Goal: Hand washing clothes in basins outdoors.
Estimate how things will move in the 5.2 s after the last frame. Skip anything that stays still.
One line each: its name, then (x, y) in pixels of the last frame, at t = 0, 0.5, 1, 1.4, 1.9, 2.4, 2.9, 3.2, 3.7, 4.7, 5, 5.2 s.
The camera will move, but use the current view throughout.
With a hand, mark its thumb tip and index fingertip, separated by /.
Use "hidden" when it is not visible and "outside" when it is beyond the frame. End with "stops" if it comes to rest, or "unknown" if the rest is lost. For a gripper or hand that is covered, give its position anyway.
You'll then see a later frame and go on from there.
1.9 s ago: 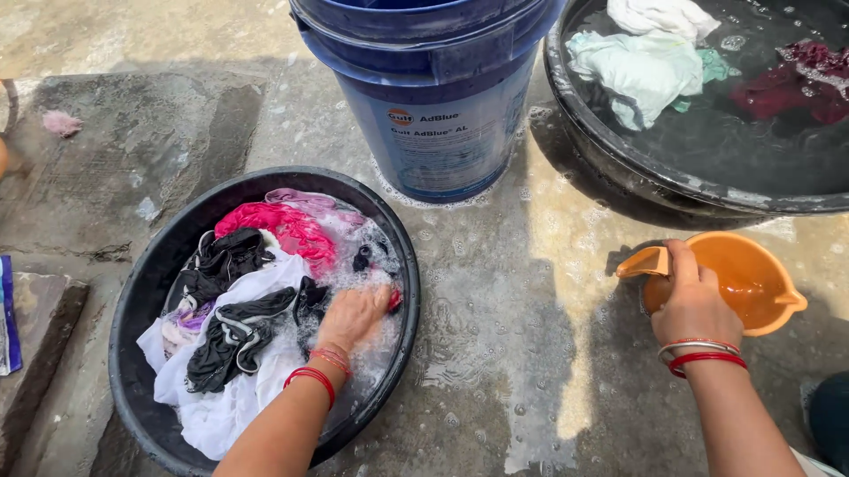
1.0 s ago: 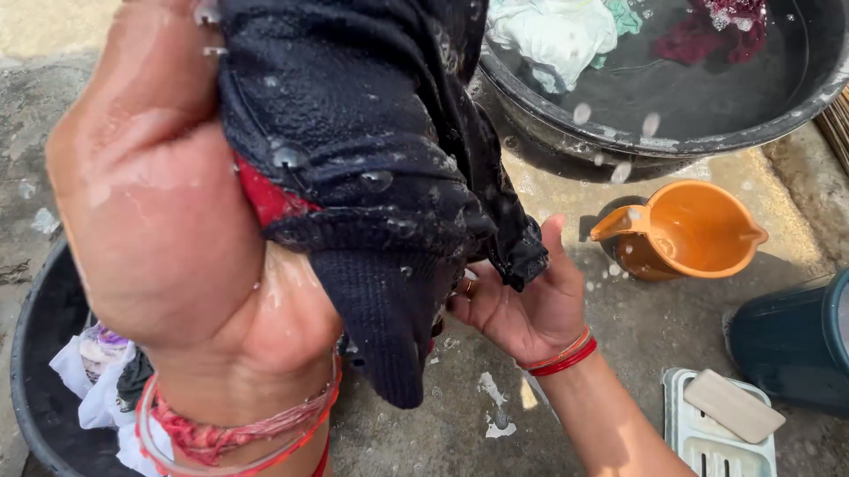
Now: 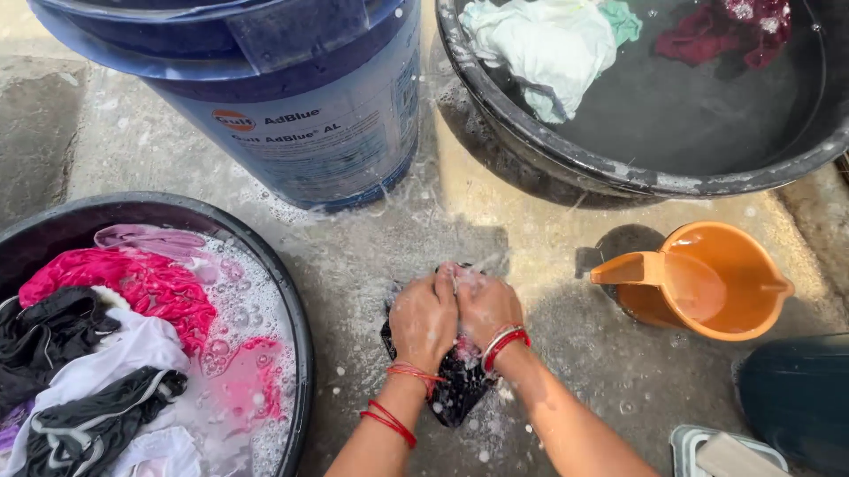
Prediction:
black and red shorts: (451, 364) (483, 296) (477, 311) (483, 326) (494, 311) (485, 340) (494, 314) (481, 290) (478, 316) (465, 326) (472, 335) (460, 280)
left hand: (453, 269)/(446, 282) (474, 252)/(460, 231) (465, 275)/(430, 250) (471, 287)/(474, 279) (470, 261)/(463, 241) (456, 296)/(419, 268) (478, 269)/(471, 278) (443, 270)/(400, 239) (478, 268)/(470, 273) (444, 285)/(455, 301) (446, 250)/(444, 259) (438, 243)/(436, 251)
right hand: (467, 277)/(470, 286) (502, 268)/(504, 275) (501, 276)/(533, 253) (500, 287)/(498, 281) (499, 277)/(497, 262) (497, 312)/(522, 278) (504, 277)/(499, 288) (523, 271)/(552, 238) (496, 272)/(493, 278) (471, 287)/(472, 286) (459, 272)/(465, 265) (461, 253)/(463, 257)

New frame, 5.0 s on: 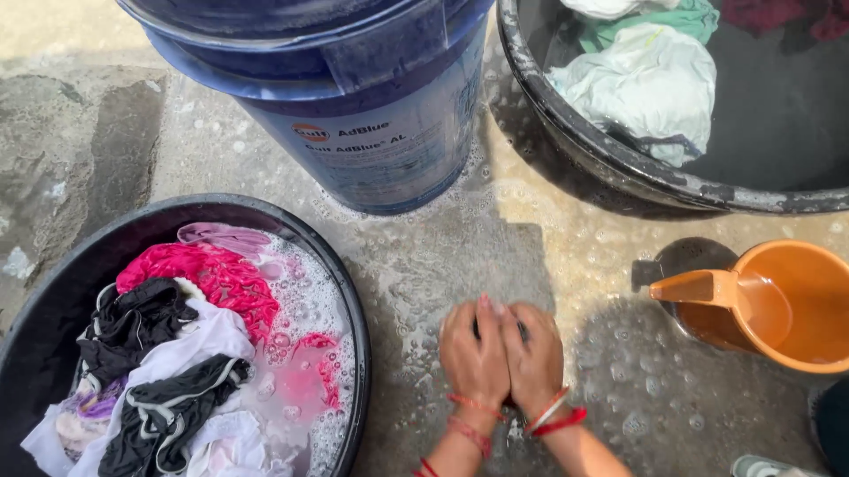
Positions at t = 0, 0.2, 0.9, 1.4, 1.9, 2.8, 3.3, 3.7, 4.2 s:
black and red shorts: (500, 347) (488, 292) (499, 301) (510, 341) (503, 326) (493, 360) (520, 305) (572, 403) outside
left hand: (476, 262)/(473, 271) (467, 255)/(464, 262) (469, 216)/(471, 218) (479, 286)/(505, 301) (479, 260)/(486, 273) (495, 358)/(488, 350) (447, 247)/(444, 266) (472, 416)/(431, 360) (423, 452)/(415, 446)
right hand: (488, 284)/(493, 277) (489, 265)/(491, 269) (496, 215)/(493, 223) (528, 295)/(519, 311) (501, 273)/(503, 281) (507, 361)/(510, 348) (588, 205)/(586, 242) (704, 306)/(725, 282) outside

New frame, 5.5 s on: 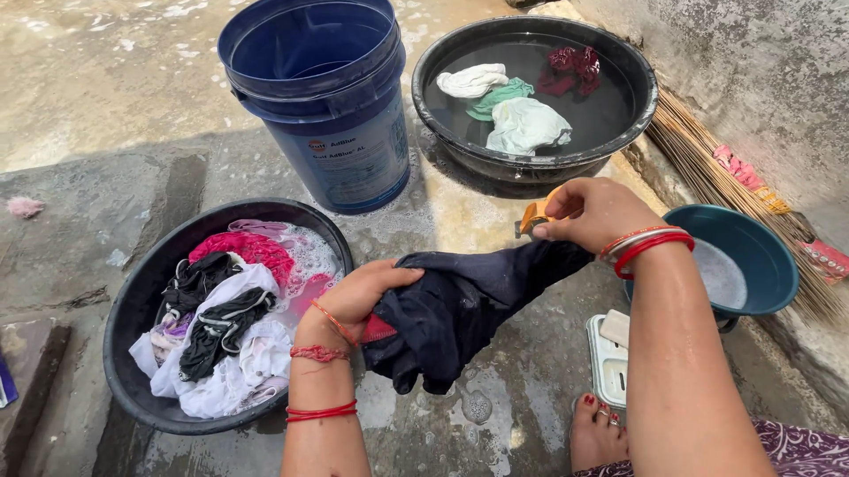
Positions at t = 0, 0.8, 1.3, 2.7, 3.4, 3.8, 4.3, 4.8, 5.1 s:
black and red shorts: (458, 305) (468, 298) (432, 297) (450, 310) (442, 305) (430, 297) (449, 306) (445, 319) (431, 298)
orange plastic mug: (541, 216) (541, 216) (541, 216) (533, 267) (520, 245) (570, 221) stops
left hand: (414, 272)/(425, 279) (380, 312)/(387, 294) (314, 238)/(316, 223) (433, 348)/(431, 321) (444, 343)/(425, 311) (450, 362)/(440, 323) (446, 394)/(443, 361) (443, 404)/(445, 365) (407, 299)/(396, 276)
right hand: (535, 239)/(545, 224) (529, 170)/(513, 201) (515, 143)/(497, 156) (542, 252)/(552, 252) (534, 226)/(548, 242) (448, 298)/(445, 281) (422, 333)/(418, 297) (423, 307)/(414, 283) (442, 307)/(456, 271)

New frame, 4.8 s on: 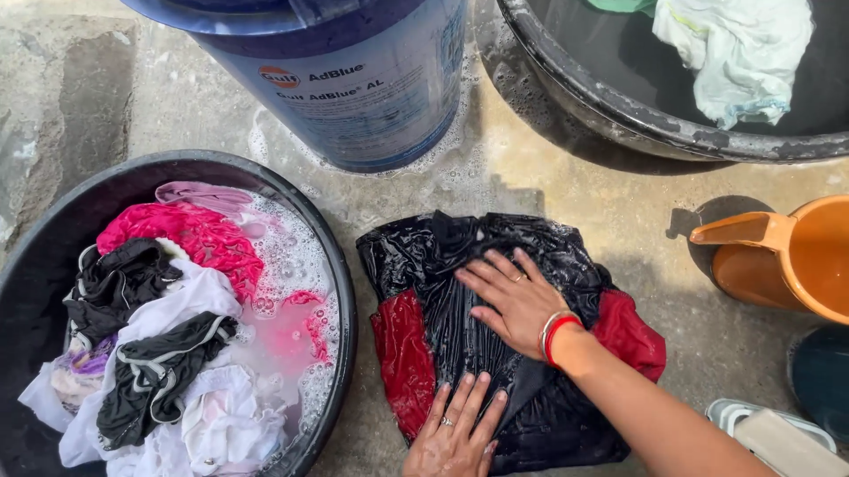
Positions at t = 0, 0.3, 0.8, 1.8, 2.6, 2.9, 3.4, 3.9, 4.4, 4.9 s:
black and red shorts: (501, 338) (487, 321) (483, 325) (488, 295) (467, 304) (463, 281) (472, 298) (469, 243) (468, 272) (469, 274)
left hand: (493, 450)/(499, 402) (449, 324)/(432, 286) (413, 307)/(356, 284) (464, 272)/(447, 240) (470, 296)/(463, 271) (457, 248)/(454, 239) (468, 277)/(454, 254) (451, 195)/(415, 178) (450, 207)/(445, 220) (446, 225)/(457, 228)
right hand: (471, 325)/(457, 282) (503, 331)/(526, 271) (544, 266)/(559, 245) (493, 254)/(473, 254) (490, 286)/(461, 313) (493, 226)/(485, 274) (491, 271)/(487, 280) (472, 201)/(496, 178) (485, 221)/(487, 229) (472, 227)/(466, 238)

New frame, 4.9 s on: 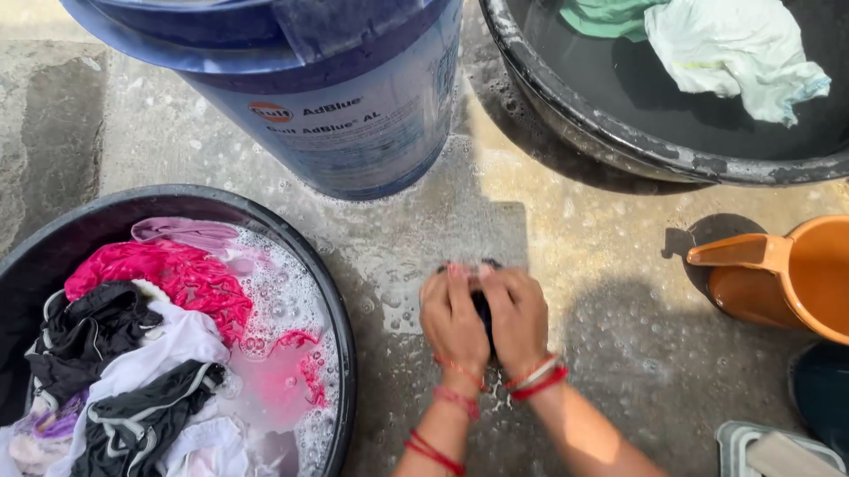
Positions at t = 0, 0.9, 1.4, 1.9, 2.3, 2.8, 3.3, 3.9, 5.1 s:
black and red shorts: (482, 311) (482, 321) (491, 337) (488, 317) (500, 356) (493, 272) (490, 261) (501, 330) (515, 416)
left hand: (460, 262)/(469, 264) (460, 255)/(460, 262) (455, 284)/(459, 289) (460, 294)/(471, 304) (494, 320)/(495, 328) (474, 240)/(488, 256) (484, 230)/(483, 240) (487, 281)/(468, 271) (495, 404)/(485, 376)
right hand: (487, 265)/(479, 275) (489, 255)/(493, 257) (498, 281)/(492, 285) (510, 294)/(499, 303) (518, 308)/(510, 320) (512, 241)/(503, 254) (507, 238)/(505, 242) (500, 289)/(500, 278) (545, 448)/(507, 364)

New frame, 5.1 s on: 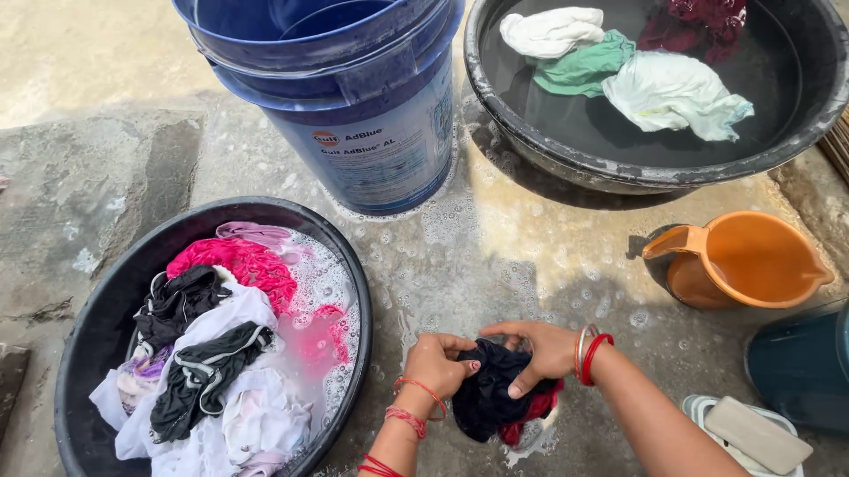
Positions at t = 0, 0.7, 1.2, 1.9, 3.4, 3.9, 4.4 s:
black and red shorts: (501, 391) (574, 378) (506, 333) (493, 329) (498, 347) (488, 343) (473, 335)
whitish soap bar: (756, 435) (756, 435) (756, 435) (724, 438) (481, 261) (517, 282) (711, 419)
left hand: (477, 362)/(471, 344) (475, 391)/(461, 377) (379, 437)/(378, 357) outside/(499, 449) (510, 439)/(511, 423) (501, 428)/(504, 408) (511, 458)/(504, 411)
right hand: (514, 387)/(486, 330) (631, 444)/(633, 372) (662, 326)/(681, 294) (749, 469)/(713, 406) (473, 308)/(462, 276) (530, 308)/(518, 286) (513, 351)/(527, 345)

